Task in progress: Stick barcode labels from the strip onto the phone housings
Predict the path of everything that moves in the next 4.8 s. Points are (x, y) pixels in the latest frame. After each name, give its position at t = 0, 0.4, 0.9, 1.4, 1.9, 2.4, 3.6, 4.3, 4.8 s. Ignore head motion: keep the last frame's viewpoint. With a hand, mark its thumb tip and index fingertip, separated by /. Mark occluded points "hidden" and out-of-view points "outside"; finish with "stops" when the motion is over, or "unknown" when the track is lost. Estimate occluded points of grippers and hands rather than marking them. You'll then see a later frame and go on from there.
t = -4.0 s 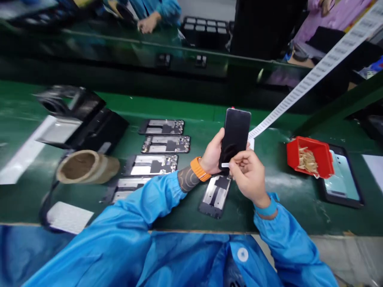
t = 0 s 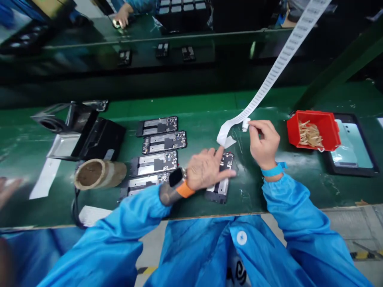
black phone housing: (220, 179) (225, 172) (202, 139) (203, 143) (206, 144) (205, 146) (204, 147) (208, 157) (205, 163)
small white barcode label: (246, 124) (251, 126) (225, 143) (214, 155) (215, 155) (215, 156) (214, 154) (225, 149) (226, 149)
left hand: (237, 167)/(226, 145) (214, 186)/(226, 158) (191, 134)/(207, 131) (189, 134)/(214, 130) (192, 136)/(217, 131) (192, 136)/(217, 134) (196, 139)/(217, 134) (211, 147)/(217, 145) (219, 157)/(205, 141)
right hand: (252, 127)/(246, 125) (251, 127)/(252, 121) (229, 143)/(230, 142) (216, 151)/(220, 150) (217, 153)/(220, 151) (217, 153)/(220, 152) (216, 151)/(222, 152) (226, 148)/(229, 147) (226, 146)/(232, 145)

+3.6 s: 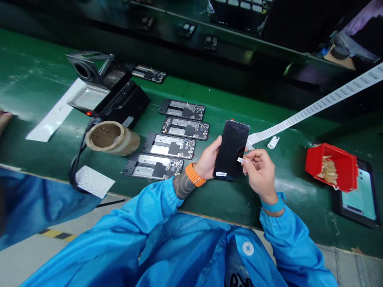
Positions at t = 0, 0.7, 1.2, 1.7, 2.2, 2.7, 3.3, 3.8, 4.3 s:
black phone housing: (232, 150) (231, 161) (225, 167) (230, 172) (227, 179) stops
black phone housing: (183, 110) (183, 110) (183, 110) (183, 110) (186, 113) (188, 106) (236, 142) (230, 142) (229, 147)
small white barcode label: (241, 160) (252, 158) (252, 159) (253, 157) (256, 155) (257, 153) (253, 152) (236, 163) (242, 144)
left hand: (222, 138)/(245, 141) (233, 151)/(238, 150) (240, 163)/(226, 142) (232, 176)/(233, 148) (176, 116)/(185, 103) (184, 115)/(190, 101) (228, 135)/(249, 144) (217, 128)/(247, 140) (238, 141)/(227, 139)
right hand: (245, 158)/(248, 160) (253, 157)/(256, 158) (255, 156)/(259, 156) (258, 157)/(260, 157) (259, 156)/(259, 154) (259, 154)/(260, 152) (264, 153)/(268, 150) (240, 162)/(242, 159) (232, 165)/(235, 155)

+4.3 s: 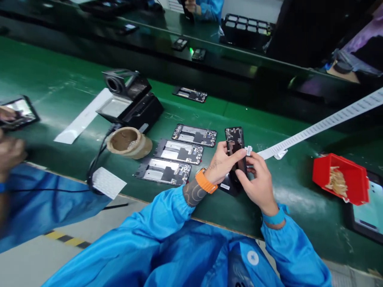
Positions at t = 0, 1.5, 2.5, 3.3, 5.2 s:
black phone housing: (236, 153) (247, 159) (248, 163) (248, 169) (227, 64)
black phone housing: (191, 94) (191, 94) (191, 94) (191, 94) (225, 105)
left hand: (245, 147)/(234, 145) (240, 146)/(249, 142) (243, 153)/(249, 149) (245, 155)/(248, 158) (226, 103)/(228, 96)
right hand: (238, 170)/(242, 161) (253, 163)/(253, 162) (257, 161)/(261, 172) (257, 162)/(258, 173) (283, 158)/(282, 155)

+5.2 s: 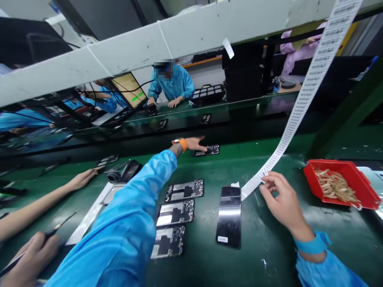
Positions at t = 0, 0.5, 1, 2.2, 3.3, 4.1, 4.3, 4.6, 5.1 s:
black phone housing: (207, 150) (217, 144) (226, 213) (217, 216) (221, 214) (218, 212) (219, 211) (219, 213) (220, 215)
small white barcode label: hidden hidden hidden (249, 182) (243, 179) (243, 181) stops
left hand: (207, 149)/(207, 142) (218, 158)/(212, 143) (240, 207)/(229, 194) (230, 200)/(240, 200) (221, 193)/(241, 196) (217, 192)/(237, 194) (217, 192)/(236, 194) (219, 193)/(239, 196) (223, 194)/(240, 195)
right hand: (263, 185)/(261, 181) (261, 184)/(260, 181) (241, 198)/(241, 197) (241, 204)/(247, 191) (240, 204)/(237, 200) (239, 210)/(238, 208) (237, 210)/(236, 208) (239, 208)/(235, 202) (242, 205)/(241, 208)

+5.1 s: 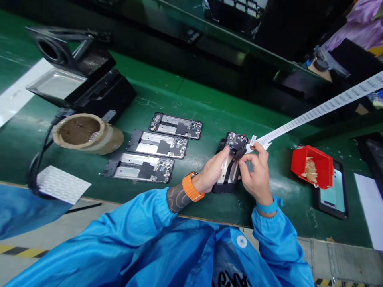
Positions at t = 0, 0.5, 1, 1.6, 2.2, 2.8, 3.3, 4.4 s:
left hand: (228, 146)/(243, 153) (224, 145)/(239, 153) (227, 147)/(242, 152) (227, 147)/(240, 149) (237, 152)/(243, 152) (224, 145)/(242, 153) stops
right hand: (242, 161)/(241, 163) (239, 164)/(238, 163) (242, 162)/(239, 155) (239, 163)/(237, 163) (240, 164)/(237, 159) (244, 161)/(243, 155) (244, 159)/(244, 151) (234, 160)/(231, 154)

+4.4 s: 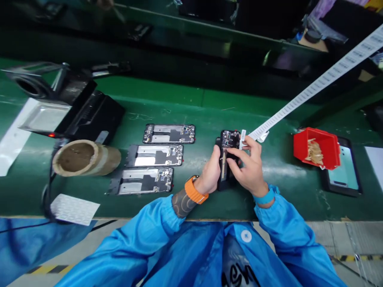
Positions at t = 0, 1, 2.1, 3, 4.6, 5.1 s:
black phone housing: (228, 160) (229, 162) (223, 156) (227, 161) (216, 149) (198, 154)
small white barcode label: (242, 138) (239, 138) (372, 123) hidden hidden hidden
left hand: (218, 142)/(236, 146) (221, 143)/(236, 146) (207, 137)/(237, 143) (231, 162)/(235, 152) (202, 130)/(227, 133) (209, 138)/(216, 134)
right hand: (232, 157)/(228, 151) (230, 160)/(225, 154) (328, 143)/(329, 145) (234, 153)/(238, 145) unknown

